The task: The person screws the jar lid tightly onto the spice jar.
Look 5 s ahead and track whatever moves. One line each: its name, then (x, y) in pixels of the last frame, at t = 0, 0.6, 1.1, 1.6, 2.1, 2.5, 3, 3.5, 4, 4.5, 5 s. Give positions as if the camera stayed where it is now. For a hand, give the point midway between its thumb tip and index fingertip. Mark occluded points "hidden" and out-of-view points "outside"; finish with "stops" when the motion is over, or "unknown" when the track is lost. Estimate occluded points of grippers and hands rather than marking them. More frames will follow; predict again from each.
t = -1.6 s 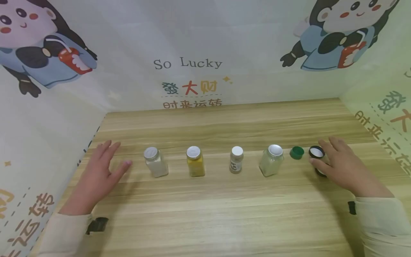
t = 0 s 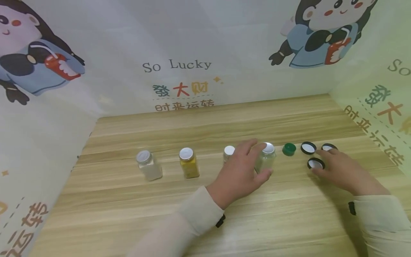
black jar lid: (316, 164) (316, 164) (315, 165) (314, 165) (314, 165) (311, 160) (298, 149) (280, 145) (274, 146) (271, 142) (269, 138)
right hand: (301, 158) (299, 163) (298, 161) (298, 161) (299, 163) (296, 158) (282, 148) (267, 144) (262, 145) (260, 140) (257, 139)

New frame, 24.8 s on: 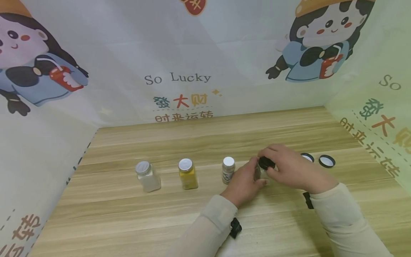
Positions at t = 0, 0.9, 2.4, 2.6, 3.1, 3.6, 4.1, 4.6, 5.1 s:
left hand: (256, 166) (255, 166) (256, 167) (256, 167) (257, 167) (256, 167) (251, 170) (235, 161) (225, 161)
right hand: (254, 160) (254, 161) (253, 161) (253, 161) (253, 161) (253, 162) (253, 162) (259, 155) (272, 150)

